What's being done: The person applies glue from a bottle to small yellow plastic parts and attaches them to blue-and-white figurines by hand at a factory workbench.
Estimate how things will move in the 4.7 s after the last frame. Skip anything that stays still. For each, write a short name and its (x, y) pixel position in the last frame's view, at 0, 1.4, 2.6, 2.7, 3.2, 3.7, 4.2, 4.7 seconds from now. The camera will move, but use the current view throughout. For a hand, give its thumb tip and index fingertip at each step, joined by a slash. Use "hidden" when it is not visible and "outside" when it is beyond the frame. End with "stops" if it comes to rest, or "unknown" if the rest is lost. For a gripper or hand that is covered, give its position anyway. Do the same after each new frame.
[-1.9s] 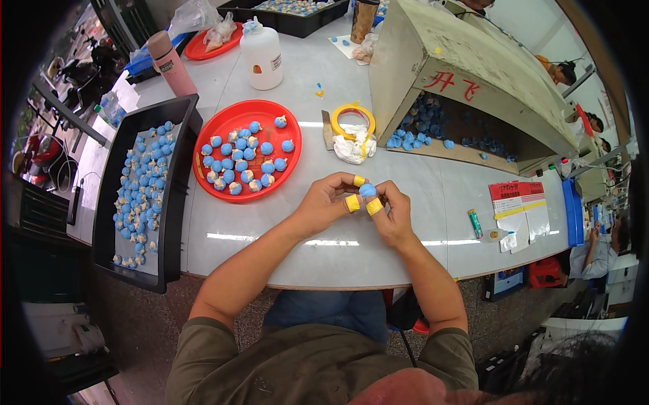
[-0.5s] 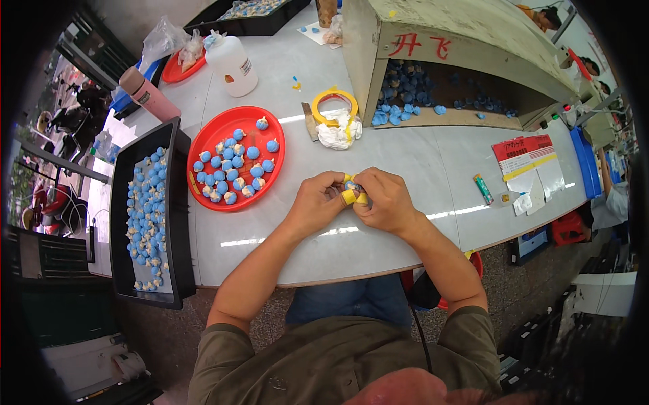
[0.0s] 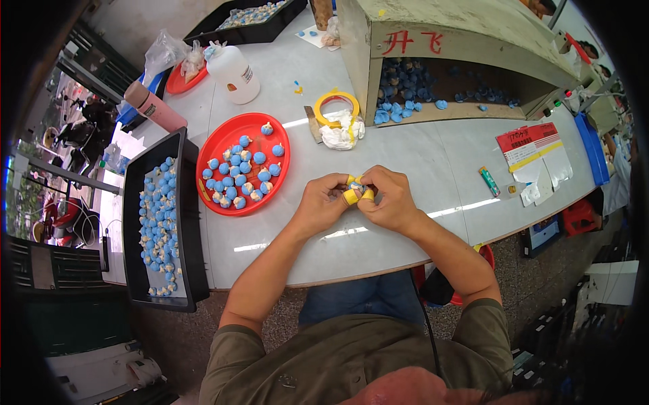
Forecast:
blue-and-white figurine head: (358, 188) hidden hidden hidden hidden hidden (347, 203) (327, 180)
small blue plastic hair piece: hidden hidden hidden hidden hidden hidden (359, 194) (367, 171)
left hand: (362, 193)/(360, 181) (362, 183)/(364, 177) (357, 177)/(352, 184) (357, 178)/(349, 187) (349, 190)/(359, 202) (346, 192)/(358, 206) (342, 181)/(358, 209) (316, 161)/(329, 188)
right hand: (364, 191)/(367, 183) (367, 180)/(365, 172) (357, 174)/(358, 172) (353, 180)/(356, 176) (358, 194)/(352, 187) (360, 192)/(350, 191) (359, 178)/(343, 179) (372, 164)/(366, 160)

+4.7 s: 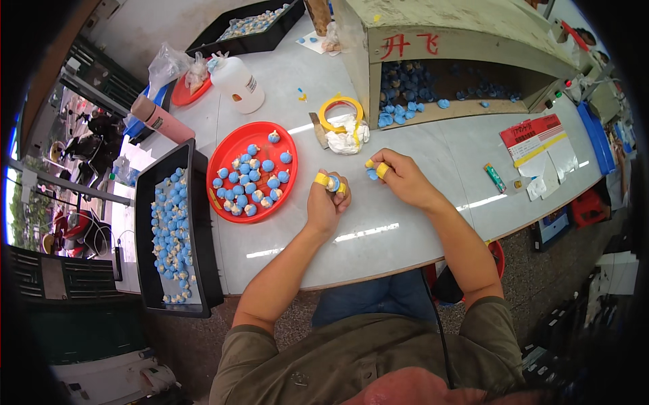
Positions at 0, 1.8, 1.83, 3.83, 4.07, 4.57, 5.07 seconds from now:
blue-and-white figurine head: (334, 184) (335, 175) (335, 175) (370, 194) (377, 193) (361, 190) (369, 193)
small blue plastic hair piece: (373, 174) (404, 174) stops
small glue bottle with blue nozzle: (520, 183) (520, 183) (520, 183) (520, 183) (520, 183) (520, 183) (493, 167)
left hand: (322, 166)/(337, 192) (322, 161)/(337, 182) (322, 160)/(337, 182) (371, 188)/(380, 187) (376, 194)/(379, 183) (359, 188)/(364, 183) (368, 195)/(370, 185)
right hand: (377, 167)/(371, 163) (407, 169)/(405, 168) (405, 170)/(404, 168) (377, 203)/(378, 181) (384, 204)/(387, 182) (513, 197)/(530, 195) (485, 165)/(494, 167)

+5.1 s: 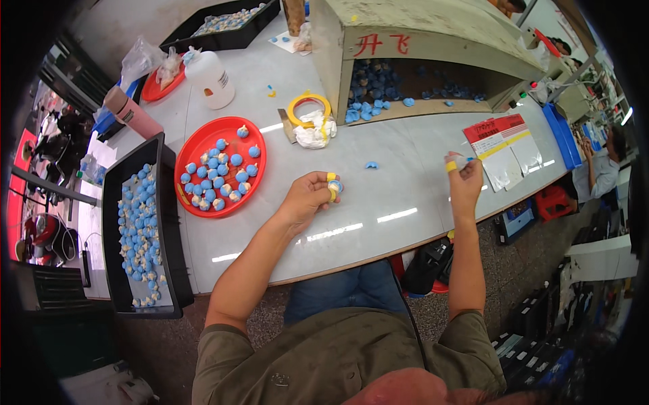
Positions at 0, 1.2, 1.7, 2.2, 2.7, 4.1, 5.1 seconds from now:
blue-and-white figurine head: (336, 187) (343, 205) (340, 199) (341, 201) (341, 200) (340, 202) (338, 197)
small glue bottle with blue nozzle: (456, 160) (373, 211) (367, 219) (368, 218) (369, 218) (369, 219) (391, 200)
left hand: (334, 188)/(336, 179) (345, 207)/(345, 198) (340, 203)/(341, 195) (340, 205)/(339, 197) (340, 204)/(339, 197) (341, 205)/(340, 198) (338, 201)/(337, 193)
right hand: (448, 159)/(457, 161) (364, 211)/(371, 201) (359, 218)/(367, 209) (359, 216)/(367, 208) (359, 217)/(368, 210) (360, 217)/(368, 210) (384, 200)/(388, 190)

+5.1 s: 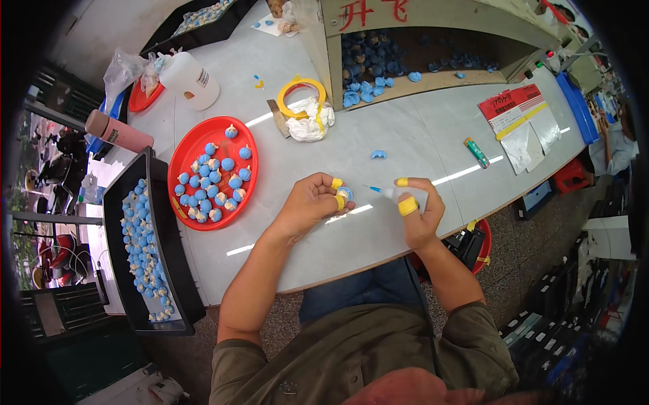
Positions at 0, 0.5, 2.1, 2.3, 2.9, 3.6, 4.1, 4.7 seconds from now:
blue-and-white figurine head: (344, 194) (337, 188) (327, 188) stops
small glue bottle with blue nozzle: (404, 197) (413, 167) (271, 295) (262, 306) (275, 329) (280, 315) stops
green lighter: (477, 153) (477, 153) (464, 145) (471, 142) (290, 305) (277, 294) stops
left hand: (345, 198)/(343, 188) (340, 195)/(331, 182) (278, 295)/(273, 276) (268, 308)/(262, 291) (278, 328)/(279, 322) (285, 312)/(284, 307) stops
right hand: (396, 196)/(400, 185) (427, 162)/(413, 163) (466, 145)/(470, 133) (472, 140)/(473, 132) (282, 299)/(293, 301) (276, 282)/(293, 292) (275, 280)/(285, 284) (275, 281)/(283, 283)

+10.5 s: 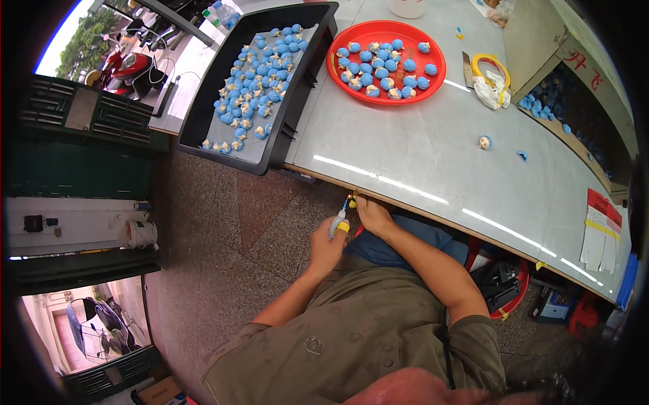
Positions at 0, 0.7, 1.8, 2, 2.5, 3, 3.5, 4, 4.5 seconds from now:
small glue bottle with blue nozzle: (338, 221) (338, 221) (337, 221) (331, 218) (328, 216) (326, 215) (321, 224) (387, 225) (490, 204)
green lighter: (353, 200) (353, 200) (353, 201) hidden hidden hidden (354, 216) (545, 216) (574, 234)
left hand: (346, 224)/(345, 222) (345, 225)/(345, 222) (345, 224)/(344, 220) (339, 221)/(338, 219) (334, 218)/(330, 223) (329, 217)/(325, 221) (328, 227)/(330, 219) (397, 232)/(395, 215) (487, 215)/(490, 197)
right hand: (357, 193)/(357, 198) (357, 191)/(356, 194) (357, 192)/(357, 195) (362, 192)/(361, 189) (367, 191)/(368, 182) unknown

